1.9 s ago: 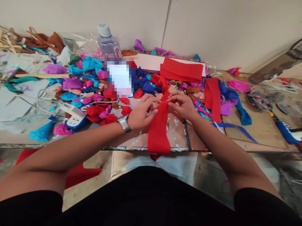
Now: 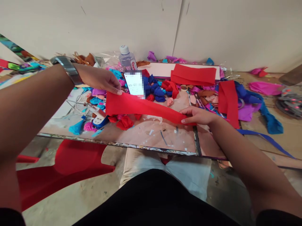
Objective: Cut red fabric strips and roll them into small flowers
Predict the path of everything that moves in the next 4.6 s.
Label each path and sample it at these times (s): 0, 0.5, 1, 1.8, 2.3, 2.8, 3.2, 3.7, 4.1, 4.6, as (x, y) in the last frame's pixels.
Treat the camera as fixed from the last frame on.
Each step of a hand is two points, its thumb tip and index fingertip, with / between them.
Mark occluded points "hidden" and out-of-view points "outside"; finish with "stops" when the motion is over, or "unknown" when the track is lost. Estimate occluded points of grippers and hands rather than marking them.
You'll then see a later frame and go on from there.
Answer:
long red fabric strip: (144, 107) (142, 107) (143, 113) (140, 114) (134, 109) (133, 111) (132, 109) (134, 110) stops
left hand: (124, 93)/(113, 93) (123, 94)/(113, 95) (124, 107)/(111, 101) (138, 106)/(131, 104) (174, 130)/(171, 117) (174, 131)/(174, 117) stops
right hand: (180, 123)/(177, 121) (178, 111)/(180, 121) (182, 115)/(183, 113) (174, 113)/(173, 111) (177, 113)/(176, 109) (176, 114)/(174, 111) (176, 115)/(174, 112) (176, 113)/(175, 113) stops

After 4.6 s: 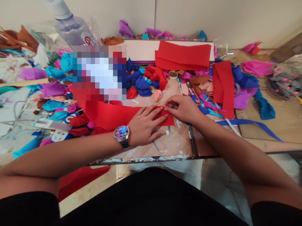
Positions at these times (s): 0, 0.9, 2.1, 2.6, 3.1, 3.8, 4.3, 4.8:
right hand: (165, 109)/(165, 107) (168, 107)/(165, 108) (164, 107)/(165, 106) (164, 108)/(166, 107) (163, 109)/(165, 108) (167, 106)/(165, 107) (170, 111)/(166, 113) (169, 110)/(164, 113)

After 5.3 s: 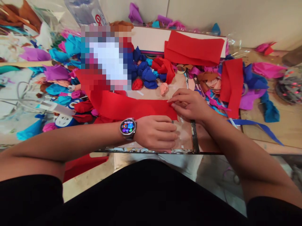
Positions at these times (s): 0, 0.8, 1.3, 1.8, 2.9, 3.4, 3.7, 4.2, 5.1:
left hand: (172, 151)/(172, 147) (168, 113)/(169, 105) (168, 120)/(170, 108) (170, 121)/(169, 110) (170, 121)/(170, 105) stops
right hand: (171, 107)/(166, 106) (171, 104)/(170, 101) (171, 103)/(170, 102) (171, 103)/(168, 104) (170, 104)/(169, 103) (176, 102)/(169, 104) (179, 104)/(174, 109) (181, 104)/(174, 109) (175, 105)/(173, 104)

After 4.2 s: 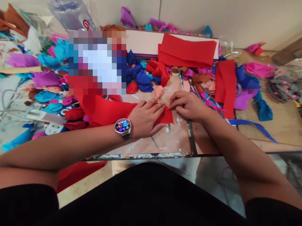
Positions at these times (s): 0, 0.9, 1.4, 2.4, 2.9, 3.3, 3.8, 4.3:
right hand: (177, 107)/(170, 112) (171, 108)/(168, 107) (170, 109)/(167, 107) (170, 109)/(166, 108) (167, 111)/(165, 109) (167, 112)/(165, 110) (167, 112)/(164, 110) (168, 109)/(163, 110)

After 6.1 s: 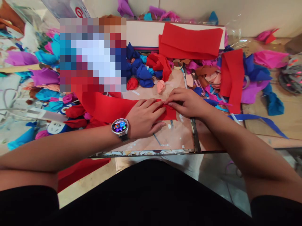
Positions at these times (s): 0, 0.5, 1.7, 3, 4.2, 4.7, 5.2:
left hand: (166, 124)/(166, 110) (166, 124)/(167, 106) (165, 123)/(166, 105) (165, 123)/(167, 105) (164, 122)/(166, 97) (162, 113)/(165, 93) (162, 104)/(170, 89)
right hand: (169, 105)/(164, 106) (170, 107)/(165, 107) (177, 109)/(173, 113) (177, 109)/(180, 113) (171, 109)/(168, 106) (171, 110)/(165, 106) (171, 106)/(171, 106)

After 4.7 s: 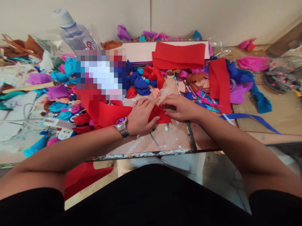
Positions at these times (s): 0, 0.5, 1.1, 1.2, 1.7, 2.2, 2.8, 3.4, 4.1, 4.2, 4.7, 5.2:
long red fabric strip: (111, 114) (113, 110) (116, 108) (115, 108) (115, 105) stops
left hand: (158, 117)/(160, 99) (158, 108)/(164, 96) (161, 96)/(163, 92) (161, 96)/(164, 93) (164, 95)/(165, 96) (167, 92)/(166, 96) (167, 89)/(168, 92) (167, 89)/(168, 93) (168, 91)/(169, 93) stops
right hand: (166, 114)/(160, 110) (166, 110)/(167, 110) (167, 102)/(164, 95) (166, 102)/(164, 96) (167, 99)/(166, 93) (171, 97)/(168, 91) (171, 94)/(168, 90) (171, 93)/(170, 90) (171, 92)/(170, 91) stops

